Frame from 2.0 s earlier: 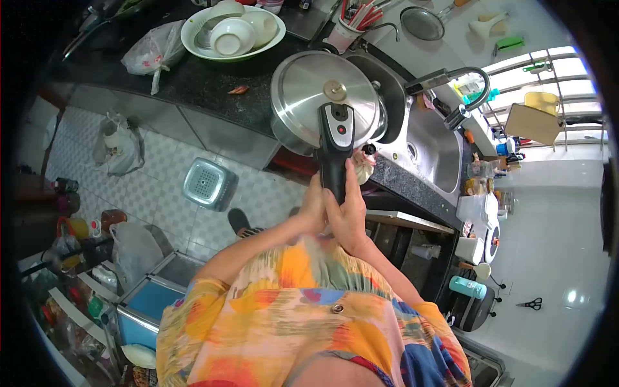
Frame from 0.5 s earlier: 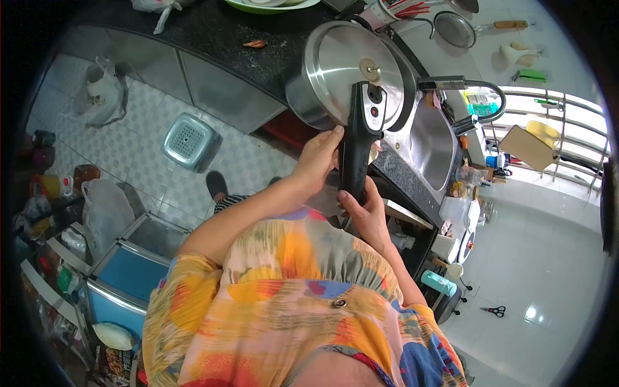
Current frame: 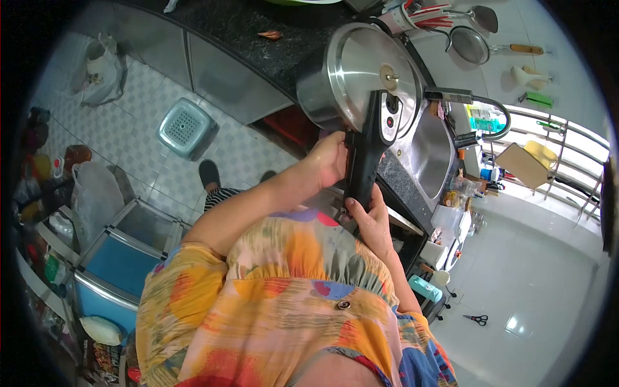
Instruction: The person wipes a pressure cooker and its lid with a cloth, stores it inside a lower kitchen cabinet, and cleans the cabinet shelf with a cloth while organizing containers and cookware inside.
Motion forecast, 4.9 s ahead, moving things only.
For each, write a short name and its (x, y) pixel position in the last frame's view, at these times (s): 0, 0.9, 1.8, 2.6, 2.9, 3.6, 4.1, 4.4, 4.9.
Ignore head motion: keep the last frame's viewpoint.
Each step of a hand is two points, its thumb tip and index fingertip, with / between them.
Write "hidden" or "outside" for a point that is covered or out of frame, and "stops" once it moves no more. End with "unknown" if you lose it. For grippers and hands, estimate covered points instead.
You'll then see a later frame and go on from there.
steel pressure cooker with lid and black handle: (362, 79) (366, 91) (366, 84) (366, 84) (368, 84) (370, 84) (374, 84) (376, 84) (379, 84)
left hand: (349, 133)/(374, 139) (364, 168)/(370, 170) (349, 160)/(366, 168) (347, 160)/(371, 173) (350, 159)/(365, 163) (344, 158)/(366, 165) (340, 153)/(360, 173) (347, 156)/(359, 173) (351, 158)/(366, 170)
right hand: (349, 199)/(355, 185) (356, 213)/(358, 204) (345, 211)/(365, 202) (348, 209)/(366, 204) (351, 208)/(370, 203) (350, 209)/(368, 204) (343, 210)/(359, 202) (346, 209)/(363, 200) (346, 199)/(372, 170)

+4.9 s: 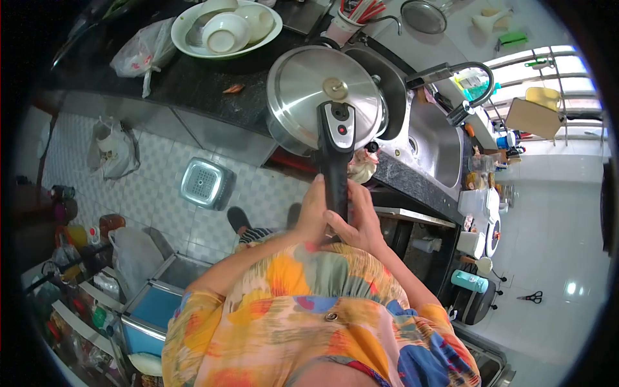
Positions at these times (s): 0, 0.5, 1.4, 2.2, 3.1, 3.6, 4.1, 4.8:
steel pressure cooker with lid and black handle: (323, 101) (318, 100) (322, 98) (323, 95) (341, 102) (357, 108) stops
left hand: (320, 178)/(341, 184) (318, 170)/(347, 175) (315, 170)/(343, 175) (318, 168)/(346, 175) (335, 196)/(331, 180) (355, 213)/(336, 175) (350, 206)/(331, 172) (358, 206)/(337, 173)
right hand: (326, 216)/(346, 182) (325, 220)/(339, 174) (326, 219)/(342, 173) (317, 217)/(342, 169) (357, 197)/(349, 188) (354, 207)/(343, 199) (363, 201)/(351, 194) (343, 196)/(329, 207)

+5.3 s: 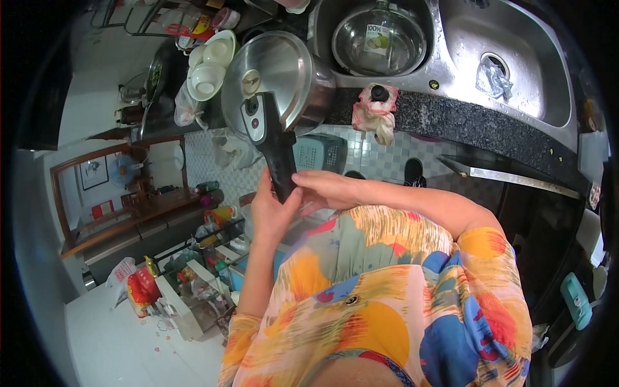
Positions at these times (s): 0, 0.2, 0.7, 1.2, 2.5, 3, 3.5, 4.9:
steel pressure cooker with lid and black handle: (272, 87) (272, 87) (268, 85) (266, 87) (239, 105) stops
left hand: (299, 190)/(271, 167) (298, 193)/(268, 171) (298, 185)/(281, 159) (284, 181)/(263, 160) (269, 162)/(298, 161) (272, 159)/(304, 152) (271, 155)/(297, 153) (273, 161)/(305, 154)
right hand: (294, 176)/(289, 190) (296, 171)/(288, 187) (301, 158)/(283, 174) (299, 167)/(288, 181) (293, 205)/(287, 159) (284, 208)/(285, 156) (278, 205)/(271, 161) (273, 184)/(289, 150)

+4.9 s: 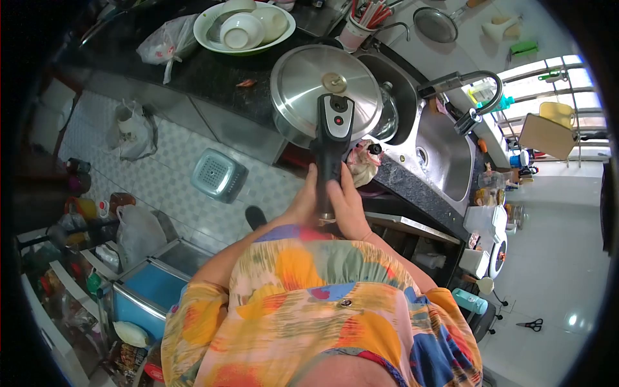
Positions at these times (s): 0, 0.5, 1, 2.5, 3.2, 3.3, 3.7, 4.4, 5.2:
steel pressure cooker with lid and black handle: (325, 97) (328, 96) (341, 97) (350, 100) (338, 96) (343, 97) (347, 99) (347, 99) (342, 96)
small black pressure valve weight: (374, 149) (374, 149) (374, 149) (374, 149) (374, 149) (374, 149) (374, 149) (381, 143) (389, 135)
left hand: (312, 163)/(340, 170) (333, 184)/(320, 160) (341, 201)/(330, 155) (315, 166)/(330, 172) (313, 165)/(329, 173) (319, 164)/(336, 174) (317, 162)/(335, 176) (318, 163)/(333, 173) (313, 160)/(332, 173)
right hand: (327, 185)/(340, 161) (340, 187)/(322, 187) (336, 190)/(319, 188) (330, 215)/(352, 173) (349, 197)/(375, 159) (370, 175)/(393, 150) (365, 160)/(364, 146) (381, 155)/(390, 143) (399, 134)/(392, 128)

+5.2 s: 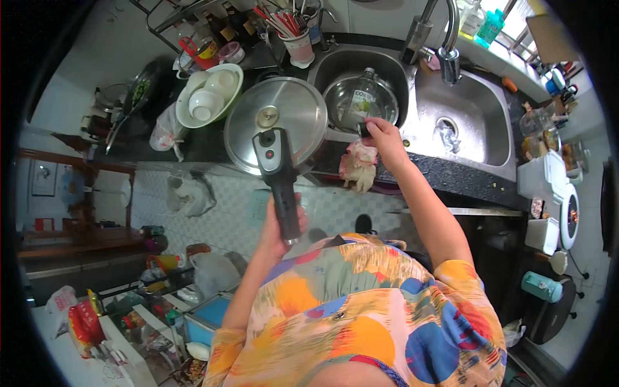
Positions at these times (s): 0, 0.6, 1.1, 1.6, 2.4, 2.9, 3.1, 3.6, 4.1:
steel pressure cooker with lid and black handle: (276, 126) (267, 128) (258, 134) (262, 135) (276, 126) (290, 124) (273, 109) (231, 43) (271, 50)
small black pressure valve weight: (365, 129) (313, 115) (251, 116) (254, 122) (263, 113) (248, 100) (215, 81) (130, 6) outside
pink and white cloth: (359, 166) (359, 166) (359, 166) (359, 166) (359, 166) (363, 152) (353, 161) (360, 65) hidden
left hand: (274, 193)/(299, 197) (271, 193)/(298, 197) (270, 193)/(296, 197) (270, 193)/(297, 197) (300, 190)/(290, 188) (262, 204)/(263, 198) (243, 226)/(239, 208) (155, 242)/(181, 161) (208, 302)/(208, 182)
right hand: (369, 124)/(364, 120) (326, 101)/(306, 108) (254, 120)/(247, 105) (261, 127)/(249, 111) (375, 174)/(370, 165) (355, 172)/(351, 153) (354, 160)/(353, 153) (351, 75)/(363, 50) (279, 67)/(238, 74)

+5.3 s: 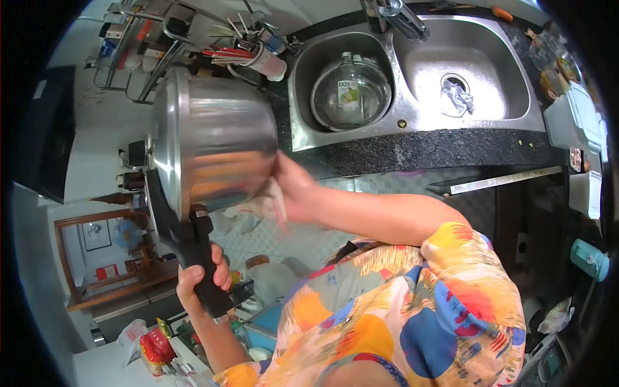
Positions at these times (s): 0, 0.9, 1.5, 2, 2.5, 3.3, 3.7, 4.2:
steel pressure cooker with lid and black handle: (210, 142) (218, 167) (258, 171) (332, 146) (421, 177) (499, 304) (516, 284) (534, 268)
small black pressure valve weight: (137, 153) (156, 173) (211, 167) (311, 125) (421, 165) (506, 297) (526, 284) (541, 271)
pink and white cloth: (268, 201) (371, 146) (416, 124) (432, 132) (439, 136) (450, 143) stops
left hand: (195, 270)/(208, 245) (214, 288)/(221, 264) (251, 281)/(252, 260) (304, 267)/(300, 231) (300, 253)/(331, 199) (448, 308)/(471, 286) (491, 297)/(498, 285) (515, 273)/(520, 264)
right hand: (267, 153)/(240, 166) (284, 179)/(281, 171) (421, 126)/(422, 109) (445, 137)/(448, 120) (480, 194)/(471, 171) (502, 324)/(507, 307) (509, 312)/(509, 292) (518, 292)/(519, 278)

